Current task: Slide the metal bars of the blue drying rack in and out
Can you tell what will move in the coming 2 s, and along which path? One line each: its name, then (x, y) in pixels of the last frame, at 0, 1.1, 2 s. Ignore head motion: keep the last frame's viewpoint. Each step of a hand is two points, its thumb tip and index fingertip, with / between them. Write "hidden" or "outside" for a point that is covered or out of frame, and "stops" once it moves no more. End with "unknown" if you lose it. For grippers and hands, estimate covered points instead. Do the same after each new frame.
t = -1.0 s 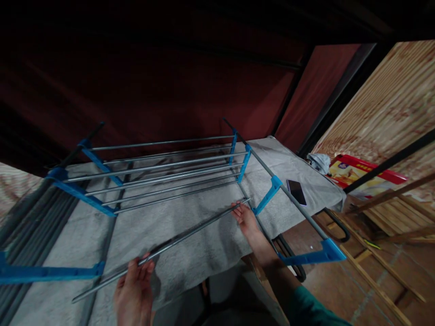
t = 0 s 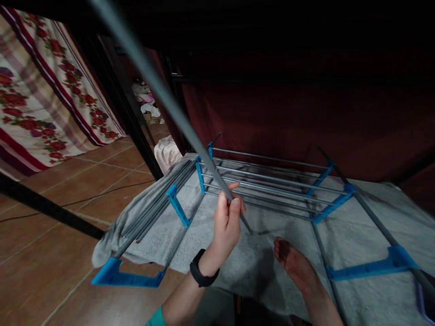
grey metal bar: (216, 174) (239, 236) (253, 250)
left hand: (238, 201)/(240, 189) (244, 240)/(250, 238) (242, 248)/(243, 248)
right hand: (281, 243)/(279, 240) (298, 236)/(299, 234) (309, 255)/(309, 264)

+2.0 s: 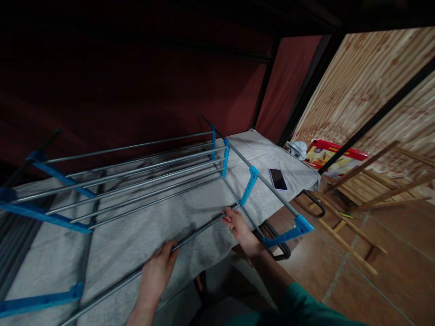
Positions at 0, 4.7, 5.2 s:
left hand: (174, 249)/(177, 247) (107, 291)/(100, 293) unknown
right hand: (225, 207)/(228, 212) (239, 204)/(237, 205) (249, 203)/(244, 204)

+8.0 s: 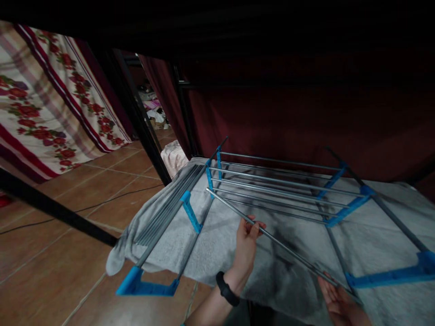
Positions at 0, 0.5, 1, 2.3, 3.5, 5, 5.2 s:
grey metal bar: (264, 232) (243, 206) (242, 200) (265, 226) (259, 222) stops
left hand: (259, 222)/(255, 220) (272, 229)/(264, 219) (269, 222)/(261, 217) (228, 212)/(228, 213) (222, 216)/(225, 214) stops
right hand: (333, 285)/(336, 275) (291, 264)/(290, 254) (287, 271)/(287, 265) (311, 237)/(313, 238) (317, 230)/(317, 232) (321, 233)/(322, 236) (324, 235)/(320, 234)

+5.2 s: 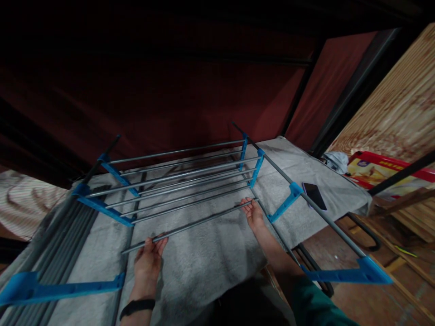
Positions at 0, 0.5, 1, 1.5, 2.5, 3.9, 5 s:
right hand: (250, 200)/(248, 200) (251, 199)/(249, 203) (242, 202)/(245, 203) (241, 200)/(246, 204) (242, 202)/(246, 204) (244, 202)/(246, 203) (246, 203)/(247, 201)

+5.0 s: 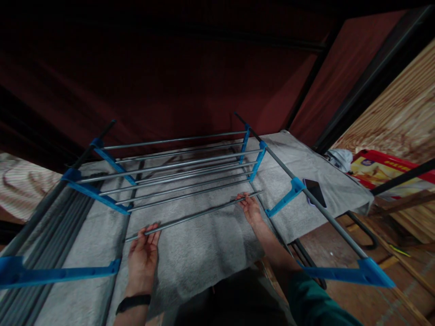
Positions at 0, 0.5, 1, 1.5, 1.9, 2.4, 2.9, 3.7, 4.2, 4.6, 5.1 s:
grey metal bar: (202, 212) (202, 213) (205, 215) (205, 217) (205, 218) (199, 214) (152, 169) (219, 199) (214, 198) (206, 202) (190, 215)
left hand: (145, 234)/(147, 231) (148, 234)/(148, 230) (149, 233)/(149, 232) (148, 232)/(148, 233) (148, 230)/(148, 232) (157, 220)/(156, 221) (179, 198)/(180, 191) (191, 221)/(201, 207) (178, 219)/(184, 212) (153, 234)/(159, 228) (144, 240)/(151, 228)
right hand: (245, 196)/(245, 195) (245, 195)/(245, 195) (246, 197)/(247, 198) (248, 201)/(250, 200) (249, 203)/(249, 202) (249, 203)/(253, 199) (204, 224)/(198, 229) (231, 198)/(232, 194) (239, 185)/(237, 183) (248, 175)/(245, 174) (241, 188)/(246, 193)

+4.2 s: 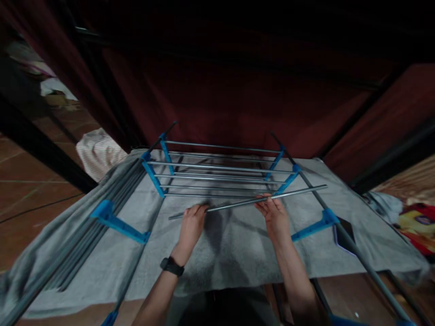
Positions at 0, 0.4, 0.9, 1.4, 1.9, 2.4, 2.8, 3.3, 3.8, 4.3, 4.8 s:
grey metal bar: (241, 204) (234, 205) (215, 212) (220, 215) (225, 217) (227, 219) stops
left hand: (206, 212)/(211, 208) (182, 218)/(187, 215) (174, 220)/(180, 213) (180, 219)/(182, 215) (180, 221)/(184, 216) (180, 223)/(184, 217) (179, 224)/(185, 218) (179, 223)/(185, 217) (181, 222)/(186, 217) (183, 223)/(188, 219) (188, 223)/(193, 221)
right hand: (270, 198)/(266, 196) (281, 191)/(277, 189) (267, 202)/(270, 209) (266, 210)/(268, 216) (269, 215)/(270, 221) (270, 219)/(272, 220) (271, 218)/(273, 221) (272, 216)/(273, 222) (269, 218)/(272, 221) (270, 221)/(271, 219) (268, 217)/(272, 223)

